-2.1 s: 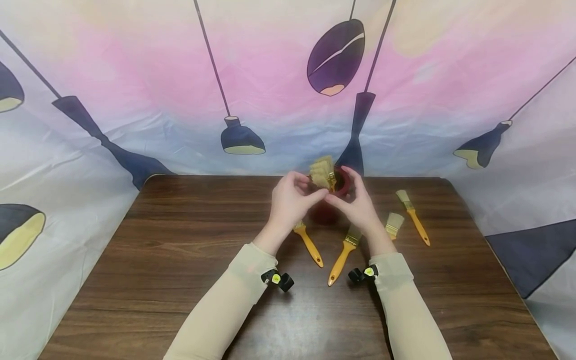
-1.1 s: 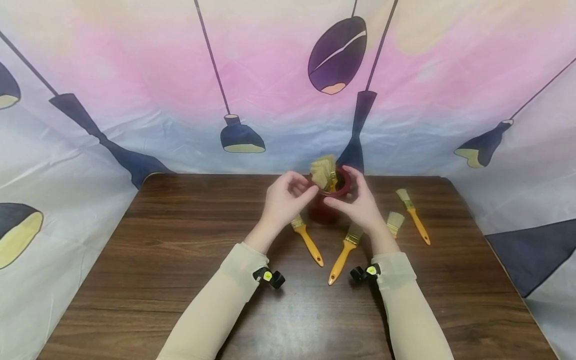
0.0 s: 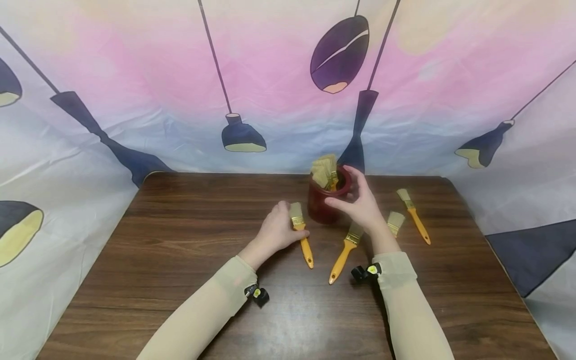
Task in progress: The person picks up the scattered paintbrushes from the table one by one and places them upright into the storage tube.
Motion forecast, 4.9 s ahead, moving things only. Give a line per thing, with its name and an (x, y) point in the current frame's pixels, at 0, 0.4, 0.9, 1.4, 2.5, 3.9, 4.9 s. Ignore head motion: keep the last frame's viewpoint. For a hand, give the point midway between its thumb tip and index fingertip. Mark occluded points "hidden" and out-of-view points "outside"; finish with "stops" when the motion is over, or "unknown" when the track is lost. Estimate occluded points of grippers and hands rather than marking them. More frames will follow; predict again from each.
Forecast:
yellow-handled paintbrush: (302, 235) (280, 228) (264, 224) (265, 211) (312, 169) (326, 185) (330, 193)
left hand: (292, 222) (273, 220) (254, 226) (256, 213) (306, 170) (316, 174) (305, 181)

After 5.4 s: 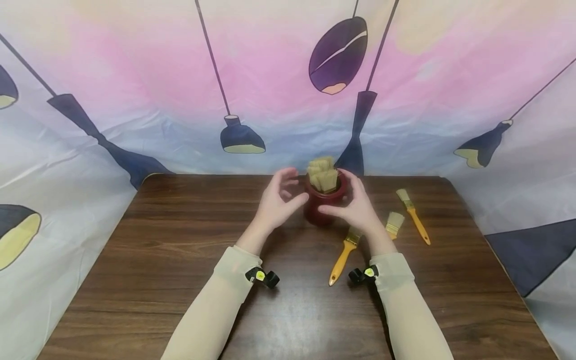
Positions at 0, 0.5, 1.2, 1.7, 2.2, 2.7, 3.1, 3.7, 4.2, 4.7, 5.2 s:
dark red storage tube: (325, 201) (307, 206) (292, 210) stops
narrow yellow-handled paintbrush: (414, 215) (414, 215) (414, 215) (414, 215) (414, 215) (412, 215) (413, 214) (408, 192) (350, 166) (309, 166) (295, 193)
left hand: (294, 182) (290, 189) (288, 194) (283, 193) stops
right hand: (323, 187) (306, 194) (295, 202) (333, 196) (397, 199) (409, 211) (408, 214) (400, 191) (341, 169) (303, 170) (295, 184)

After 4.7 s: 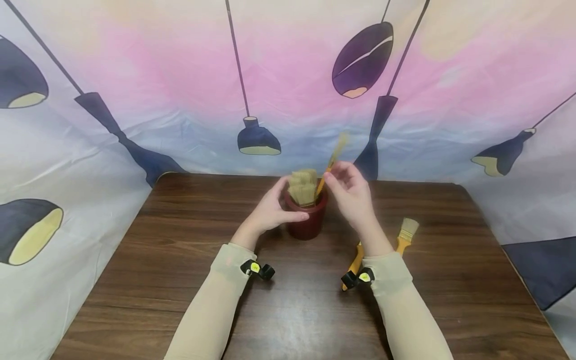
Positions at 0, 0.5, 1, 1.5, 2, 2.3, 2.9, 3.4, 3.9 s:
narrow yellow-handled paintbrush: (329, 169) (314, 195) hidden hidden hidden hidden hidden hidden hidden
yellow-handled paintbrush: (401, 247) (401, 247) (401, 247) (401, 247) (401, 247) (402, 248) (408, 247) (406, 236) (377, 184)
right hand: (321, 173) (311, 186) (331, 187) (371, 198) (396, 240) (396, 249) (401, 246) (397, 234) (368, 188)

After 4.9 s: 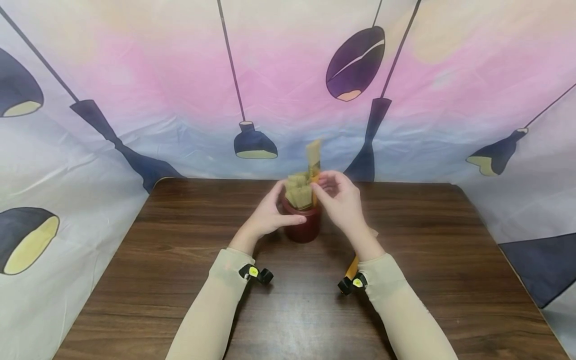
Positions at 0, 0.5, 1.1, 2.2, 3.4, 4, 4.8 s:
yellow-handled paintbrush: (314, 179) (316, 185) (312, 199) hidden hidden hidden hidden
yellow-handled paintbrush: (356, 260) (356, 260) (356, 260) (356, 260) (363, 256) (378, 242) (381, 238)
right hand: (308, 181) (311, 179) (312, 189) (338, 200) (357, 252) (371, 241) (373, 238)

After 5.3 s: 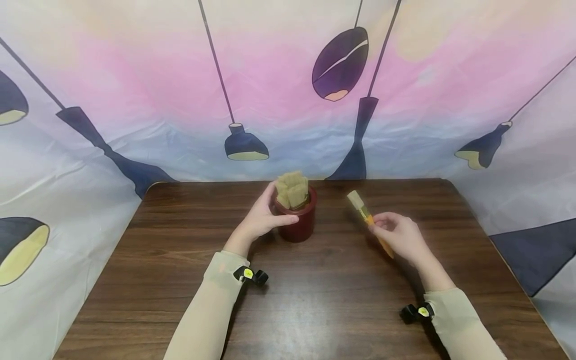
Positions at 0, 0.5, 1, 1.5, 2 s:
yellow-handled paintbrush: (372, 224) (354, 182) (321, 164) (301, 182) (308, 184)
right hand: (365, 224) (346, 186) (312, 170) (299, 187) (301, 178)

